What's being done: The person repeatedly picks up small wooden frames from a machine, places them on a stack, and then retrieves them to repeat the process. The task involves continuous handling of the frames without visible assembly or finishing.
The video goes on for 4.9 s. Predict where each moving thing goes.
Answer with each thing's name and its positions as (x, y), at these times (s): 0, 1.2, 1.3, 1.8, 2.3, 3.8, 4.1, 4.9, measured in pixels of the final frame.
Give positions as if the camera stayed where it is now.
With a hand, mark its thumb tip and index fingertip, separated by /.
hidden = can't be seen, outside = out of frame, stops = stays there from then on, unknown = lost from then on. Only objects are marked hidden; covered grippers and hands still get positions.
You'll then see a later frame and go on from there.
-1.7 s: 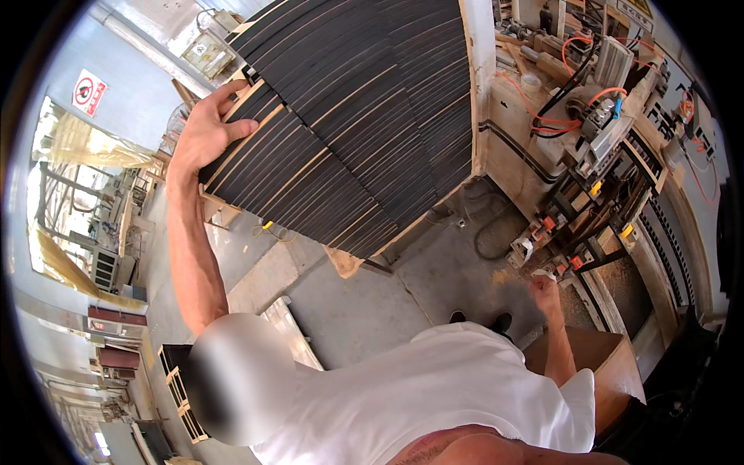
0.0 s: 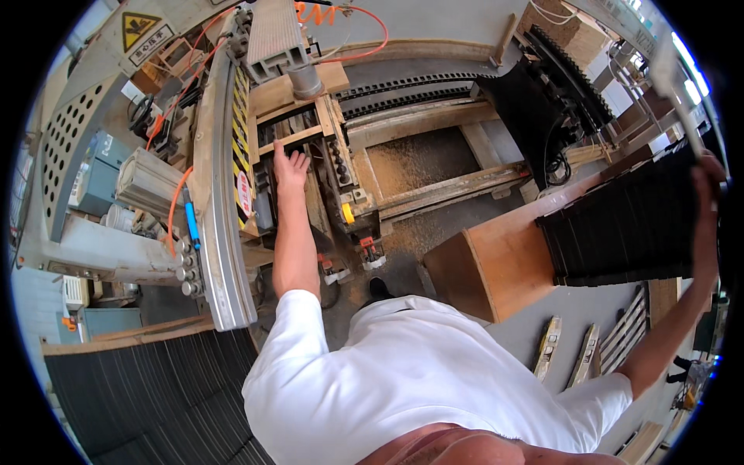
small wooden frame with black edges: (291, 124) (312, 201) (321, 219) (338, 253) (349, 246) outside hidden hidden
left hand: (277, 144)/(286, 153) (309, 228)/(308, 216) (316, 246)/(314, 233) (338, 287)/(332, 274) (342, 280)/(336, 266) outside unknown

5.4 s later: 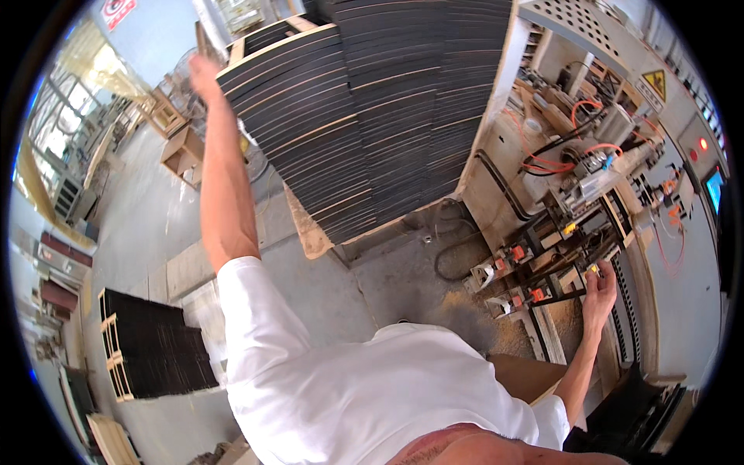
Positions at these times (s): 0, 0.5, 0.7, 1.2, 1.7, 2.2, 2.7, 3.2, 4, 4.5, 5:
small wooden frame with black edges: (617, 214) (617, 214) (617, 214) (617, 214) (617, 214) (606, 218) (605, 229) (583, 254) (526, 264) (520, 264) (511, 274)
small wooden frame with black edges: hidden hidden hidden hidden hidden (654, 265) (616, 226) (620, 214) stops
left hand: (200, 54)/(204, 59) (215, 42)/(245, 39) (272, 90)/(286, 87) (446, 301)/(441, 304) (599, 223)/(592, 225) (595, 219)/(592, 222) (591, 237)/(596, 234) (555, 260)/(558, 254) (496, 267)/(498, 264) (495, 266)/(495, 264) (491, 280)/(488, 276)
right hand: (593, 272)/(601, 261) (598, 302)/(607, 291) (628, 319)/(641, 306) unknown

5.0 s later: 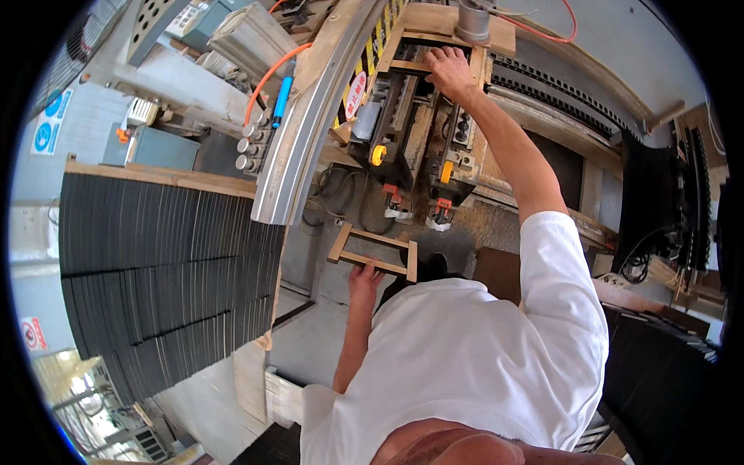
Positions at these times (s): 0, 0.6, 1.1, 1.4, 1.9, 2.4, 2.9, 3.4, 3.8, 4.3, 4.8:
small wooden frame with black edges: (374, 251) (338, 254) (154, 402) (111, 399) (94, 318) hidden hidden hidden hidden hidden hidden
small wooden frame with black edges: (432, 55) (432, 55) (432, 55) (432, 55) (432, 55) (432, 55) (432, 55) (432, 55) (432, 55) (433, 96) (423, 129)
small wooden frame with black edges: hidden hidden hidden hidden hidden hidden hidden hidden (615, 171) (433, 84) (442, 59)
left hand: (371, 263)/(370, 256) (341, 276)/(339, 265) (169, 422)/(159, 408) (112, 424)/(114, 415) (96, 338)/(100, 334) (135, 361)/(132, 351) (398, 266)/(398, 270) (416, 109)/(418, 109) (425, 62)/(432, 73) (431, 124)/(436, 114) (416, 154)/(418, 142)
right hand: (431, 75)/(427, 54) (431, 77)/(429, 53) (409, 63)/(415, 42) (340, 192)/(331, 170) (324, 322)/(314, 306) (406, 319)/(405, 306) unknown

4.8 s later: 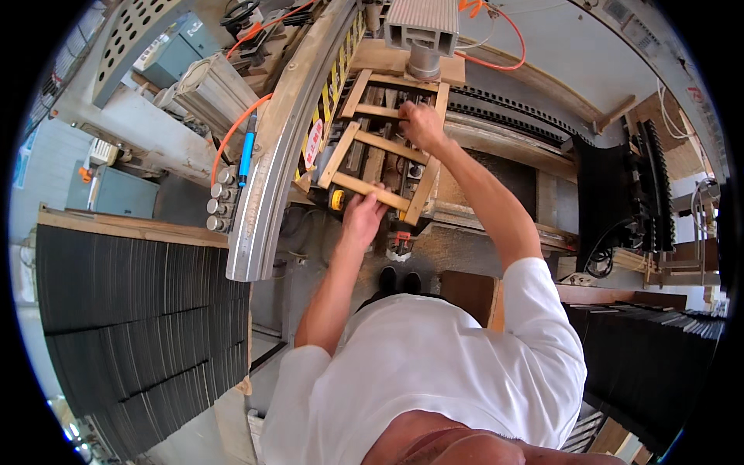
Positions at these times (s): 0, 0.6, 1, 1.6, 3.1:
small wooden frame with black edges: (379, 171) (372, 251) (371, 245) (376, 243) (90, 443)
left hand: (373, 194)/(375, 181) (363, 284)/(360, 268) stops
right hand: (406, 125)/(406, 116) (390, 116)/(387, 110) (383, 117)/(376, 102) (379, 122)/(377, 107) (340, 255)/(336, 246)

